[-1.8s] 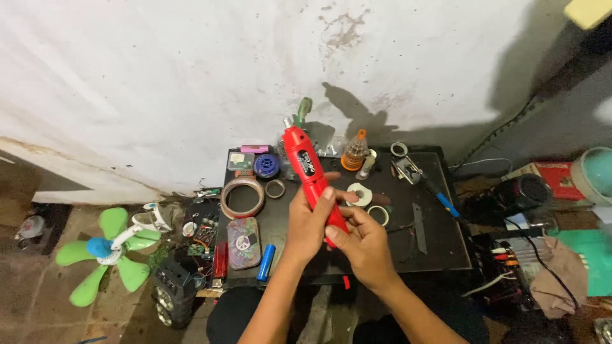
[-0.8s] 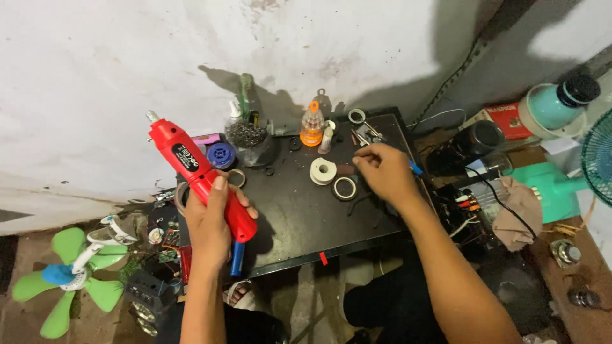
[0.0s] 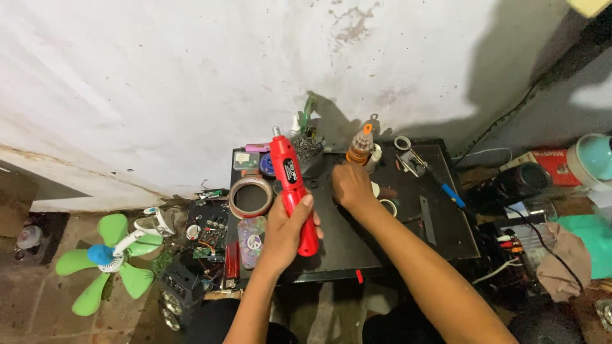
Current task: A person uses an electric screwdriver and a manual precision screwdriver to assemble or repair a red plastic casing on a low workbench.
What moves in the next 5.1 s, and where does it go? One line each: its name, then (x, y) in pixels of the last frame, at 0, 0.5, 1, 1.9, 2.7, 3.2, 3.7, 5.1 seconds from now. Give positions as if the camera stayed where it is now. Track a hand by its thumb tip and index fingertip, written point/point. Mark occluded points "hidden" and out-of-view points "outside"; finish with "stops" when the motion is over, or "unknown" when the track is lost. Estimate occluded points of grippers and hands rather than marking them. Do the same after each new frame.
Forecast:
red electric screwdriver: (294, 194) (283, 194) (321, 203) (337, 205) (313, 200) (331, 190) (329, 190) (313, 199)
left hand: (307, 196)/(310, 197) (293, 199)/(300, 194) (336, 211)/(336, 204) (354, 212)/(351, 208) (330, 206)/(324, 203) (343, 210)/(338, 196) (340, 211)/(335, 196) (328, 204)/(328, 199)
right hand: (340, 177)/(342, 186) (365, 165)/(360, 155) (356, 192)/(354, 186) (351, 192)/(350, 188) (339, 165)/(332, 162) (320, 191)/(335, 164) (322, 190)/(332, 165) (343, 185)/(344, 183)

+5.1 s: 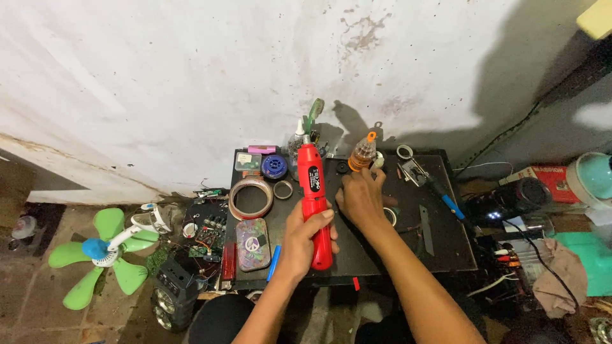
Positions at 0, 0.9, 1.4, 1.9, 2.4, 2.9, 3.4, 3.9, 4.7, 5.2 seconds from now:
red electric screwdriver: (316, 204) (337, 218) (337, 219) (288, 205) (318, 215) (314, 208) (293, 198) (293, 198) (328, 214) (331, 214)
left hand: (331, 211)/(331, 206) (347, 223)/(351, 224) (346, 223)/(350, 224) (293, 203)/(303, 206) (329, 223)/(334, 221) (322, 206)/(329, 211) (305, 194)/(305, 201) (306, 193)/(305, 203) (341, 224)/(345, 221) (345, 228)/(349, 223)
right hand: (344, 191)/(346, 189) (351, 170)/(350, 162) (354, 169)/(347, 159) (353, 174)/(349, 167) (331, 182)/(334, 189) (340, 172)/(342, 169) (315, 252)/(312, 248) (312, 253)/(309, 249) (345, 203)/(344, 197) (349, 200)/(345, 202)

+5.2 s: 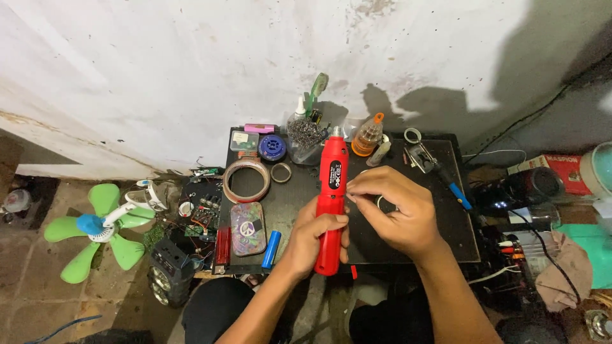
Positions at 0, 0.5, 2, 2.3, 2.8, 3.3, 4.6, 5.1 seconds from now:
red electric screwdriver: (331, 203) (308, 190) (291, 187) (271, 182) (272, 184) (257, 179) (209, 170) (212, 171)
steel wool ball: (305, 132) (305, 132) (305, 132) (305, 132) (305, 132) (305, 132) (325, 83) (314, 88)
left hand: (345, 218)/(349, 212) (319, 190)/(325, 192) (303, 191)/(307, 188) (280, 186)/(289, 184) (282, 188)/(289, 185) (265, 181)/(274, 177) (218, 173)/(228, 167) (221, 175)/(230, 168)
right hand: (351, 190)/(347, 192) (326, 236)/(324, 236) (410, 177)/(406, 167) (443, 174)/(440, 173) (410, 162)/(407, 162) (339, 156)/(337, 149) (347, 78)/(346, 75) (334, 78)/(336, 73)

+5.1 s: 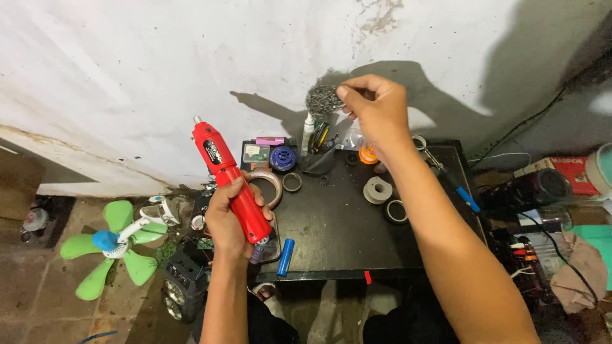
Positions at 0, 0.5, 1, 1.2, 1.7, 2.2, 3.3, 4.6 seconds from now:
red electric screwdriver: (230, 180) (235, 179) (238, 180) (238, 178) (261, 183) (343, 211) (370, 221) (365, 216)
steel wool ball: (324, 99) (310, 127) (313, 137) stops
clear-handled manual screwdriver: hidden hidden hidden hidden hidden hidden (328, 149) (426, 133)
left hand: (240, 183)/(247, 177) (244, 182)/(252, 177) (245, 183)/(254, 178) (246, 183)/(256, 178) (268, 188)/(277, 184) (355, 213)/(353, 211) (381, 227)/(375, 232) (375, 220)/(378, 211)
right hand: (343, 90)/(344, 85) (317, 115)/(319, 115) (343, 119)/(335, 116) (384, 115)/(368, 110) (475, 178)/(468, 171) (421, 203)/(416, 200) (341, 147)/(341, 142) (465, 121)/(452, 131)

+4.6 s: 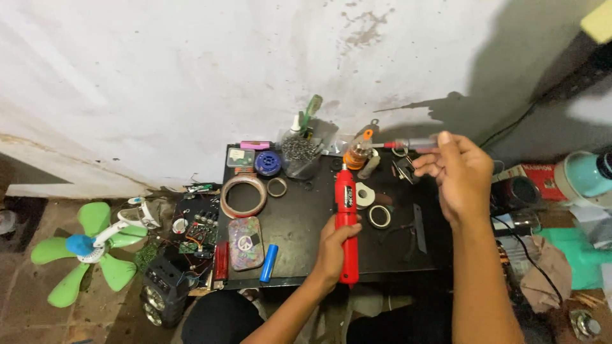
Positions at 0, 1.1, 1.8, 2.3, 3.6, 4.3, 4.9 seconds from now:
clear-handled manual screwdriver: (406, 144) (411, 175) (409, 176) (410, 178) (410, 181) (413, 180) (415, 179)
left hand: (357, 227)/(360, 219) (357, 224)/(357, 206) (360, 226)/(360, 209) (363, 226)/(361, 209) (364, 227)/(361, 207) (364, 229)/(363, 216) (363, 230)/(366, 212)
right hand: (442, 135)/(430, 143) (417, 170)/(426, 157) (412, 171)/(423, 158) (409, 173)/(423, 161) (403, 179)/(415, 172) (411, 176)/(422, 167) (414, 175)/(425, 166)

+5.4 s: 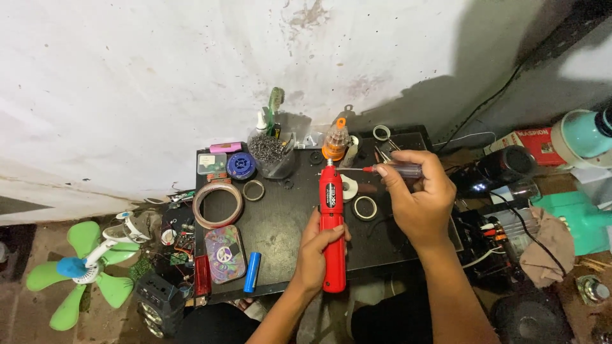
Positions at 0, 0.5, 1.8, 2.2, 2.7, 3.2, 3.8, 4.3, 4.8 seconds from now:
red electric screwdriver: (333, 224) (332, 223) (330, 222) (331, 223) (340, 231) (339, 230) (343, 231) stops
clear-handled manual screwdriver: (385, 170) (383, 171) (385, 173) (389, 179) (377, 187) (391, 183) (397, 191) (391, 192) (389, 189)
left hand: (340, 230)/(343, 208) (340, 229)/(342, 213) (337, 228)/(340, 207) (337, 229)/(341, 207) (350, 237)/(353, 218) (349, 241)/(351, 218) (353, 246)/(353, 209) (357, 246)/(351, 203) (360, 245)/(355, 205)
right hand: (383, 167)/(396, 156) (376, 169)/(392, 160) (385, 161)/(388, 156) (405, 156)/(401, 148) (346, 185)/(352, 184) (364, 180)/(362, 179) (367, 192)/(364, 191) (361, 192)/(362, 192) (362, 190)/(366, 198)

